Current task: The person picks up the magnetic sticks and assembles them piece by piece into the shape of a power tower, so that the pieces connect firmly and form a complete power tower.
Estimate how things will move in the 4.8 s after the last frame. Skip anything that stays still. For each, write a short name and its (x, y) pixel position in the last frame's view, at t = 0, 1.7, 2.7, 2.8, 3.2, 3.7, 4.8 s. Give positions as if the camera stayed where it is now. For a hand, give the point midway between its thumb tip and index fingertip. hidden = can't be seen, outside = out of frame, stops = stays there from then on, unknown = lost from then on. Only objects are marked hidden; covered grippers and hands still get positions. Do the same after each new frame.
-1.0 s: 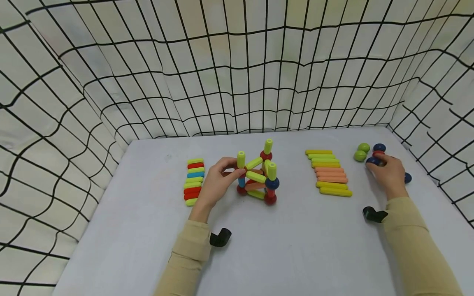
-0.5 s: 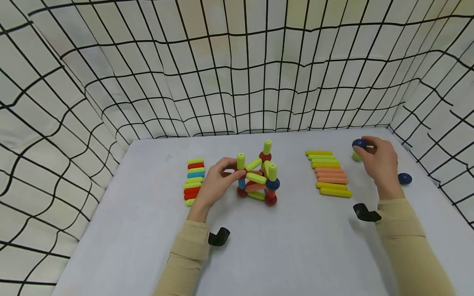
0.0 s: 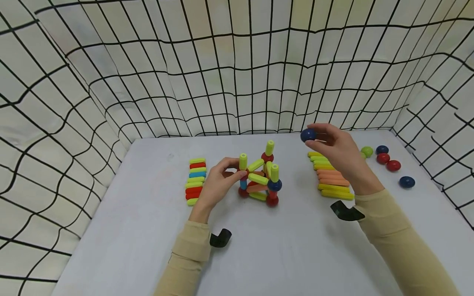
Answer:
magnetic stick-and-ball tower: (260, 178) (261, 178) (266, 179) (269, 178) (275, 176) stops
dark blue magnetic ball: (308, 136) (272, 137) (272, 138) (273, 136) stops
lime green magnetic ball: (361, 158) (361, 158) (344, 148) (331, 144) (303, 148) stops
left hand: (236, 167) (237, 169) (244, 181) (246, 180) (257, 180) (259, 181) (248, 147)

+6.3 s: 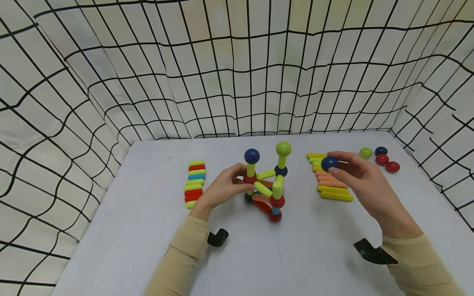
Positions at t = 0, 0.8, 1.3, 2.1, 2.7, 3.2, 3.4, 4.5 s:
dark blue magnetic ball: (252, 156) (252, 156) (251, 152) (252, 147) stops
dark blue magnetic ball: (330, 164) (277, 177) (272, 175) (264, 171) (264, 171) (264, 172) (264, 171) (261, 174)
long yellow magnetic stick: (337, 197) (337, 197) (337, 197) (336, 203) (292, 181) (276, 174) (276, 174) (274, 171)
left hand: (245, 180) (246, 180) (243, 174) (241, 166) stops
right hand: (320, 163) (271, 176) (318, 173) (322, 203) (281, 175) (268, 169) (267, 168) (262, 201)

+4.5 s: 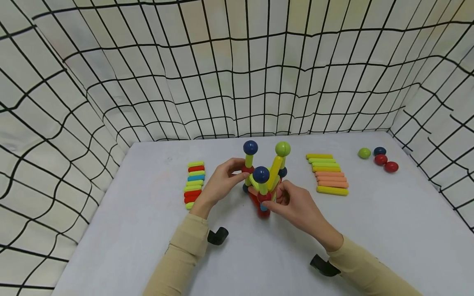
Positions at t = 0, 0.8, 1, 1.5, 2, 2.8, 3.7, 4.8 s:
magnetic stick-and-ball tower: (264, 183) (264, 175) (265, 174) (266, 175) (266, 175) (266, 175) (266, 175) (266, 171)
dark blue magnetic ball: (250, 147) (259, 163) (274, 165) (275, 165) (275, 166) (275, 166) (275, 166) (281, 137)
lime green magnetic ball: (283, 149) (249, 140) (248, 147) (248, 149) (248, 151) (248, 150) (247, 150) (278, 161)
dark blue magnetic ball: (261, 174) (286, 146) (283, 140) (283, 140) (281, 141) (282, 140) (279, 138) (248, 142)
long yellow magnetic stick: (274, 172) (267, 153) (264, 154) (264, 154) (264, 155) (264, 155) (263, 155) (261, 162)
long yellow magnetic stick: (333, 191) (333, 191) (333, 191) (331, 190) (333, 195) (300, 167) (291, 153) (268, 150)
left hand: (240, 168) (246, 188) (253, 192) (235, 163) (241, 164) (241, 165) (240, 164) (254, 186)
right hand: (262, 201) (278, 167) (275, 162) (313, 178) (317, 195) (274, 161) (268, 159) (276, 167)

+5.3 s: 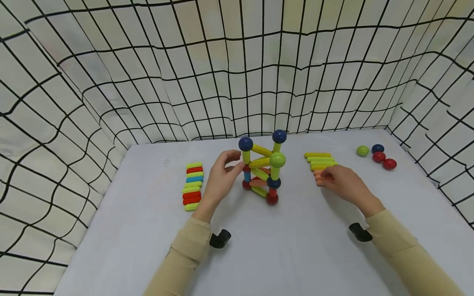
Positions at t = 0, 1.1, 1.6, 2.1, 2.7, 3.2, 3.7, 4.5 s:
dark blue magnetic ball: (279, 136) (276, 138) (274, 136) (276, 136) (277, 137) (285, 148) (285, 146) (285, 151)
lime green magnetic ball: (277, 160) (281, 161) (281, 162) (281, 163) (280, 164) (265, 173) (267, 170) (261, 174)
long yellow magnetic stick: (260, 163) (262, 166) (262, 166) (262, 166) (261, 167) (254, 169) stops
long salmon magnetic stick: (323, 183) (287, 166) (278, 152) (275, 151) (275, 152) (275, 170) (275, 168) (273, 172)
short lime green magnetic stick: (192, 206) (192, 206) (192, 206) (192, 206) (192, 206) (192, 207) (193, 208) (241, 171)
right hand: (309, 180) (275, 158) (270, 154) (267, 156) (271, 181) (272, 185) (270, 175) (268, 182)

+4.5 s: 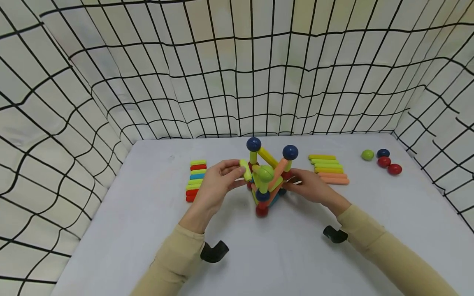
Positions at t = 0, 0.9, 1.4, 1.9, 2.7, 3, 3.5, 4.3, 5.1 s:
dark blue magnetic ball: (290, 152) (290, 154) (290, 153) (290, 154) (262, 171) stops
lime green magnetic ball: (265, 173) (264, 174) (265, 174) (265, 174) (246, 145) stops
dark blue magnetic ball: (253, 144) (254, 144) (255, 143) (254, 145) (283, 146) (283, 145) (282, 146) (284, 149) (284, 150)
long yellow magnetic stick: (256, 169) hidden hidden hidden (262, 156) stops
long yellow magnetic stick: (268, 157) (269, 158) (269, 157) (269, 158) (275, 165) stops
long salmon magnetic stick: (278, 172) (277, 172) (278, 172) (278, 173) (251, 167) (251, 167) (250, 167) hidden hidden
short lime green magnetic stick: (246, 170) (257, 158) (260, 158) (259, 158) (264, 145) stops
short red magnetic stick: (190, 198) (190, 198) (190, 198) (190, 198) (190, 198) (190, 198) (203, 201) (247, 160) (253, 156)
left hand: (232, 166) (243, 156) (246, 156) (249, 165) (227, 156) (202, 187) (196, 201) (234, 158) (244, 164)
right hand: (271, 182) (271, 183) (272, 182) (271, 183) (263, 200) (273, 178) (267, 174) stops

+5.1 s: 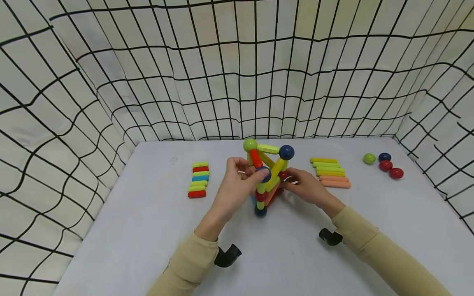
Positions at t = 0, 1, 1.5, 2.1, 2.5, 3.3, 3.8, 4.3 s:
dark blue magnetic ball: (264, 174) (247, 146) (247, 145) (247, 146) (249, 145) (249, 144) (250, 144) (262, 134)
lime green magnetic ball: (250, 146) (284, 145) (284, 145) (284, 145) (285, 150) (285, 150) (286, 150) (288, 154)
dark blue magnetic ball: (287, 152) (266, 170) (267, 170) (266, 170) (262, 173) (261, 173) (261, 172) (251, 159)
long yellow magnetic stick: (267, 160) (278, 164) (278, 164) (278, 164) (275, 172) (275, 172) (275, 171) (270, 169)
long yellow magnetic stick: (276, 170) (255, 169) (255, 168) (254, 169) hidden hidden hidden hidden
short lime green magnetic stick: (268, 149) (276, 156) (276, 156) (276, 156) (275, 161) (274, 160) (275, 161) (270, 157)
short red magnetic stick: (256, 158) (266, 146) (266, 145) (265, 146) (267, 148) (267, 147) (267, 148) (274, 144)
short red magnetic stick: (197, 194) (200, 196) (200, 197) (241, 173) (249, 160) (254, 157) (255, 157) (257, 146)
left hand: (247, 166) (222, 163) (188, 197) (230, 171) (237, 158) (244, 157) (252, 166) (242, 157)
right hand: (269, 179) (266, 192) (275, 180) (267, 178) (268, 180) (267, 181) stops

